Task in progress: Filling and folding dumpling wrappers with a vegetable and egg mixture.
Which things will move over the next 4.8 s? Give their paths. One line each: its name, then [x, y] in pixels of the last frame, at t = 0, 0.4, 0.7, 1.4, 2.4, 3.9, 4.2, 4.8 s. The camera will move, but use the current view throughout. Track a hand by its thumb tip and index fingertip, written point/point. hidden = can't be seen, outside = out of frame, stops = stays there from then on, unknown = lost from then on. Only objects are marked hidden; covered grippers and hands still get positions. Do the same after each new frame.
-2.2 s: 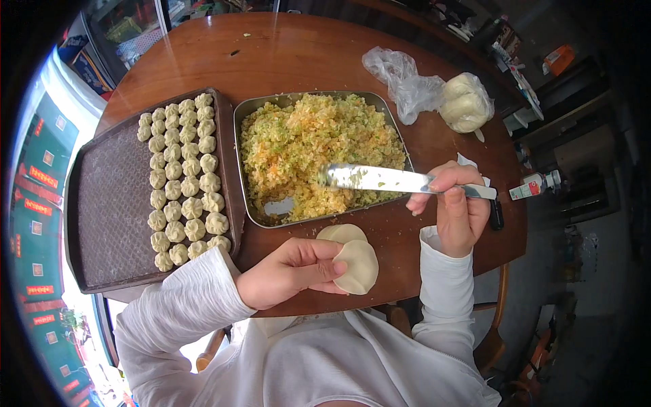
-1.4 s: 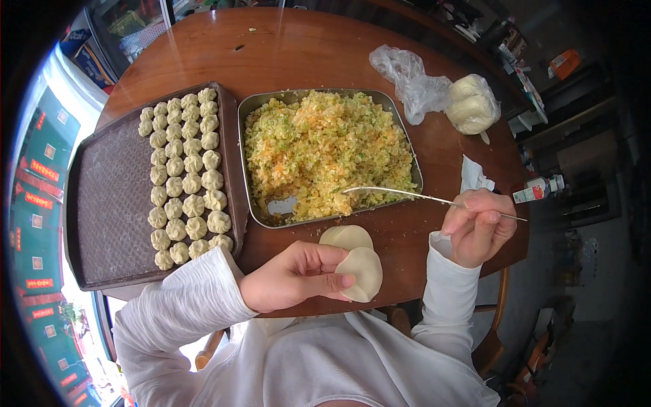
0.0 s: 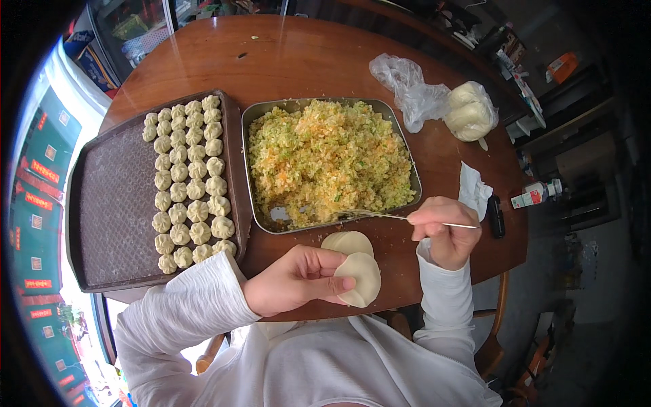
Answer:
flat metal filling spatula: [404, 218] [403, 219] [398, 220] [396, 228] [348, 228] [350, 208] [347, 196] [396, 168]
round dumpling wrapper: [358, 280] [358, 282] [358, 279] [285, 164] [259, 151] [244, 145] [241, 143] [291, 178]
left hand: [353, 282]/[367, 279] [351, 278]/[368, 280] [350, 275]/[367, 274] [271, 161]/[288, 150] [248, 157]/[260, 137] [230, 150]/[237, 135] [228, 145]/[237, 130] [271, 172]/[294, 159]
right hand: [427, 225]/[419, 213] [428, 238]/[422, 220] [422, 257]/[423, 232] [401, 253]/[412, 235] [372, 233]/[365, 223] [385, 190]/[370, 196] [391, 176]/[373, 181] [457, 166]/[436, 160]

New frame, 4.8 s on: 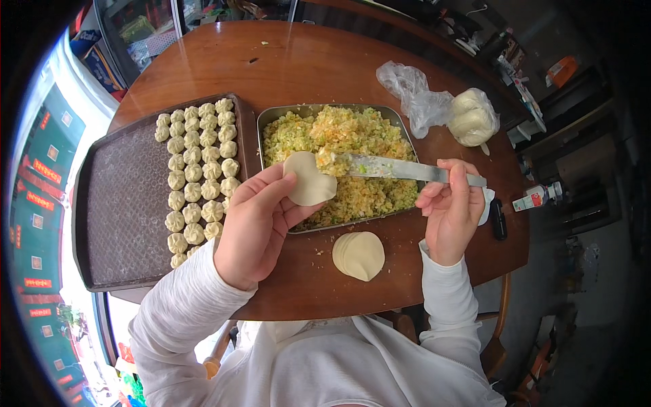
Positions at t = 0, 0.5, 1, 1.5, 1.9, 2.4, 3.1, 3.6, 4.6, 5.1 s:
flat metal filling spatula: [407, 171] [358, 211] [353, 205] [360, 200] [385, 185] [400, 178] [375, 167] [455, 169] [435, 177] [435, 177]
round dumpling wrapper: [308, 179] [302, 167] [294, 161] [293, 163] [308, 173] [309, 172] [297, 167] [311, 177] [334, 194] [346, 210]
left hand: [290, 173]/[310, 161] [281, 165]/[303, 157] [272, 159]/[292, 149] [270, 162]/[287, 153] [286, 170]/[304, 162] [283, 164]/[307, 159] [277, 165]/[298, 152] [290, 172]/[311, 165] [320, 198]/[338, 182] [332, 208]/[353, 199]
right hand: [463, 169]/[444, 164] [378, 252]/[385, 247] [378, 243]/[375, 244] [380, 240]/[379, 238] [430, 225]/[424, 205] [449, 198]/[429, 184] [431, 177]/[418, 170] [501, 173]/[490, 169] [466, 156]/[478, 153] [368, 226]/[381, 215]

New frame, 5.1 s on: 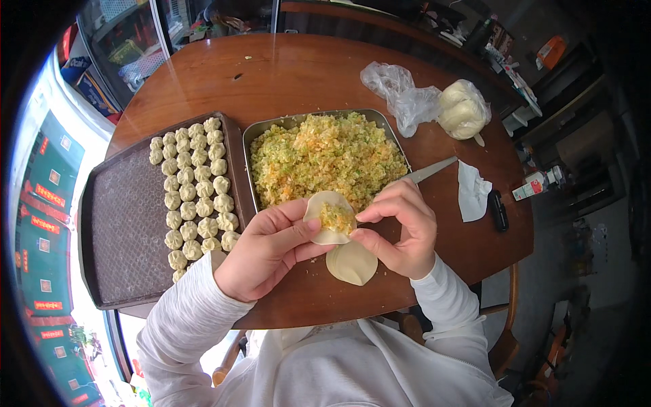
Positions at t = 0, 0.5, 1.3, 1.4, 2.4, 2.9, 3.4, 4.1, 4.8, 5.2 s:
round dumpling wrapper: [331, 218] [331, 218] [330, 215] [330, 216] [330, 222] [329, 229] [325, 227] [327, 231] [326, 236] [325, 237]
left hand: [316, 218]/[338, 206] [313, 219]/[335, 205] [306, 214]/[332, 202] [306, 213]/[332, 202] [317, 223]/[335, 205] [323, 229]/[339, 213] [323, 226]/[336, 212] [325, 230]/[337, 217] [327, 228]/[336, 220] [326, 229]/[326, 223]
right hand: [355, 231]/[366, 220] [352, 248]/[353, 236] [349, 247]/[346, 234] [350, 247]/[346, 234] [367, 222]/[372, 218] [348, 224]/[356, 223] [343, 226]/[352, 223] [347, 233]/[348, 224] [346, 230]/[355, 222] [346, 230]/[354, 226]

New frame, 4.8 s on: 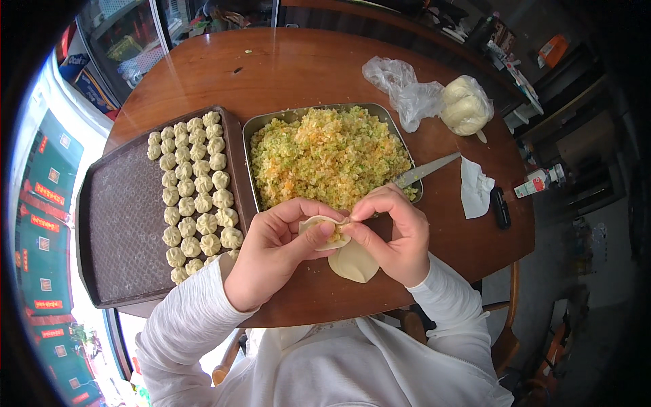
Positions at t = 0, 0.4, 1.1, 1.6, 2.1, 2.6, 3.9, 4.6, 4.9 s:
round dumpling wrapper: [328, 232] [327, 233] [325, 237] [326, 233] [326, 237] [334, 230] [352, 215] stops
left hand: [329, 224]/[338, 216] [328, 225]/[328, 219] [330, 232]/[334, 223] [325, 225]/[323, 215] [330, 231]/[332, 222] [299, 227]/[317, 192] [306, 222]/[308, 207] [304, 240]/[302, 189] [305, 233]/[289, 221]
right hand: [348, 227]/[357, 218] [349, 227]/[356, 222] [346, 232]/[350, 225] [348, 226]/[352, 223] [345, 234]/[351, 223] [355, 221]/[360, 217] [373, 203]/[373, 195] [377, 199]/[379, 192] [377, 199]/[378, 193]

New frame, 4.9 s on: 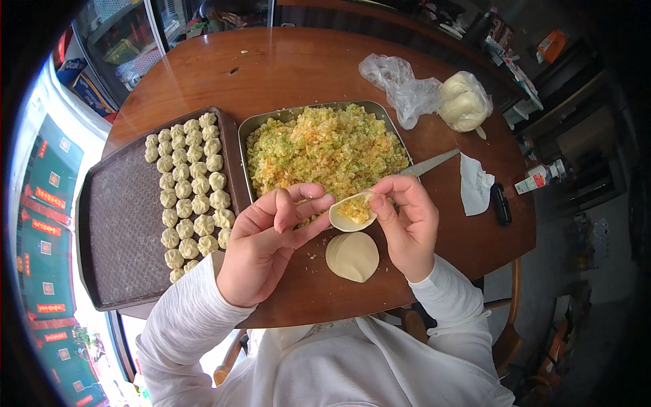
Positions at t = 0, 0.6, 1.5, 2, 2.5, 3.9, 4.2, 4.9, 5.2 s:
round dumpling wrapper: [353, 212] [353, 214] [326, 228] [322, 235] [324, 235] [329, 237] [323, 236] [321, 239] [326, 241]
left hand: [301, 233]/[285, 222] [314, 230]/[309, 204] [329, 237]/[323, 211] [322, 232]/[324, 218] [323, 228]/[329, 216] [325, 234]/[322, 219] [329, 243]/[326, 221] [324, 234]/[325, 220] [326, 236]/[329, 225]
right hand: [374, 197]/[376, 192] [375, 199]/[376, 193] [348, 225]/[358, 219] [343, 238]/[351, 233] [343, 238]/[351, 233] [346, 230]/[349, 225] [346, 231]/[352, 225] [342, 238]/[346, 232] [343, 235]/[345, 226]

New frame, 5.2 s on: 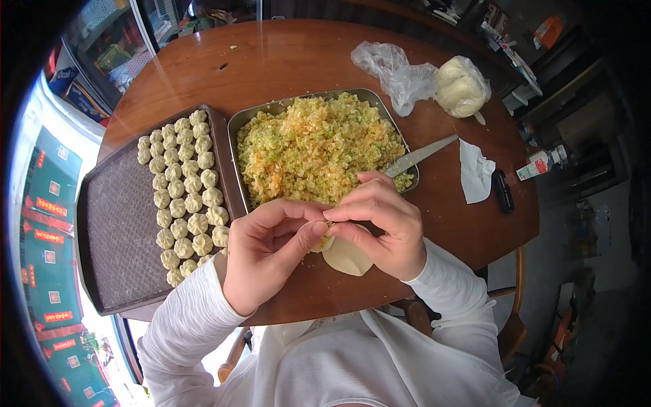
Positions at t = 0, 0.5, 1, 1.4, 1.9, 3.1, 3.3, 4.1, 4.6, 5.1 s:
round dumpling wrapper: [319, 235] [318, 224] [318, 229] [321, 233] [319, 223] [317, 219] [318, 222] [317, 220] [322, 218] [323, 221]
left hand: [319, 229]/[322, 218] [319, 231]/[308, 206] [317, 229]/[320, 211] [317, 229]/[325, 215] [313, 226]/[308, 205] [316, 229]/[311, 213] [312, 228]/[313, 213] [316, 230]/[312, 205] [314, 231]/[312, 218] [315, 229]/[312, 214]

